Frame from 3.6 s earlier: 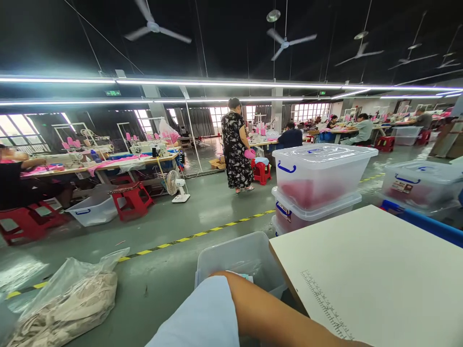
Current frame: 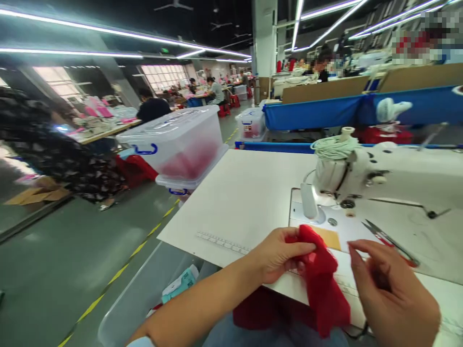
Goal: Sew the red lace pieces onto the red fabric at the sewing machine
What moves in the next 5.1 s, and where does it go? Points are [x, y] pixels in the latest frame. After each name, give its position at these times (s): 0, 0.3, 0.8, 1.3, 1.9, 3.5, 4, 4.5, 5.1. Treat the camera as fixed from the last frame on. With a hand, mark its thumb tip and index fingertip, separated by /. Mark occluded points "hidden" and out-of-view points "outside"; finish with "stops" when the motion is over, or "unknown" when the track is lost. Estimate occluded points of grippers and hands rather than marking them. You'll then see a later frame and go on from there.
red lace fabric piece: [322, 278] [330, 275] [328, 277] [329, 279] [333, 278] [315, 272] [293, 248] [301, 256] [302, 288]
wooden-handled awl with dark strap: hidden [361, 275] [399, 276] [369, 280] [399, 277] outside hidden hidden [377, 295]
left hand: [328, 250]/[323, 243] [345, 253]/[336, 242] [337, 249]/[332, 243] [340, 250]/[336, 246] [348, 251]/[338, 250] [304, 234]/[317, 236] [278, 198]/[282, 200] [310, 221]/[309, 222] [311, 247]/[325, 250]
right hand: [354, 259]/[350, 254] [338, 251]/[335, 245] [364, 250]/[355, 252] [352, 253]/[345, 251] [373, 251]/[363, 252] [456, 328]/outside unknown

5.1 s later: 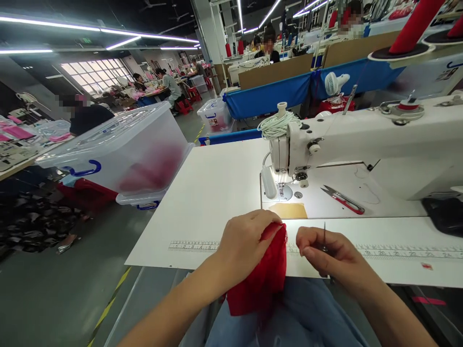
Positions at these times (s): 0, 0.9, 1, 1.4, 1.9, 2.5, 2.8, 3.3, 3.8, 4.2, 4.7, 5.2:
red lace fabric piece: [266, 268] [280, 263] [280, 263] [279, 261] [269, 250] [271, 255] [281, 251] [288, 249] [291, 245] [297, 243] stops
wooden-handled awl with dark strap: [324, 251] [311, 230] [311, 230] [329, 254] [353, 213] [384, 195] stops
left hand: [271, 227]/[283, 226] [293, 219]/[283, 223] [290, 216]/[282, 222] [274, 218]/[282, 220] [255, 213]/[268, 212] [267, 217]/[273, 218] [276, 208]/[273, 215] [281, 204]/[272, 210] [278, 197]/[271, 198] [282, 204]/[281, 196] [290, 227]/[282, 201] [289, 224]/[282, 201]
right hand: [299, 246]/[301, 254] [289, 228]/[295, 232] [292, 229]/[306, 233] [297, 228]/[317, 235] [358, 221]/[348, 211] [312, 204]/[305, 196] [278, 212]/[280, 214] [285, 204]/[287, 208] [293, 212]/[279, 208] [295, 207]/[282, 202] stops

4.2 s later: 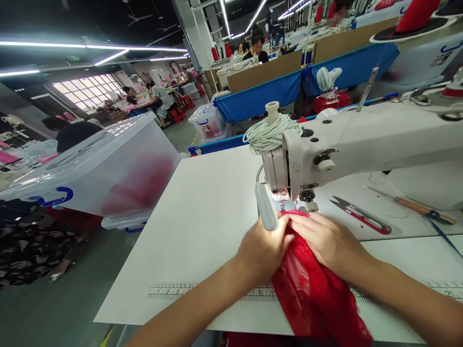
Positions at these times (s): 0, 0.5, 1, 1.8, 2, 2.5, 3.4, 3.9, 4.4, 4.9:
left hand: [286, 231]/[285, 217] [301, 262]/[286, 223] [298, 257]/[287, 223] [301, 251]/[286, 221] [299, 251]/[286, 220] [297, 252]/[285, 219] [288, 250]/[286, 222] [287, 247]/[286, 222] [299, 264]/[287, 221] [298, 267]/[288, 223]

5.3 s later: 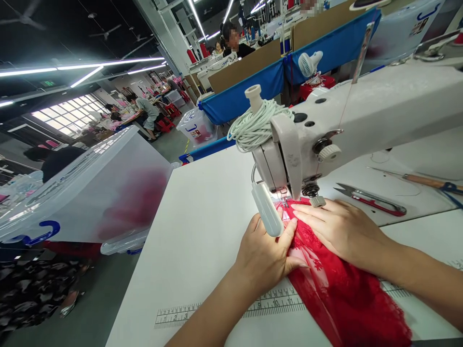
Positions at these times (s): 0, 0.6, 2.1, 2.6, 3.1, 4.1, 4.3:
red lace fabric piece: [337, 284] [339, 282] hidden hidden [330, 266] [314, 264] [328, 262]
left hand: [314, 269]/[294, 219] [301, 253]/[292, 215] outside unknown

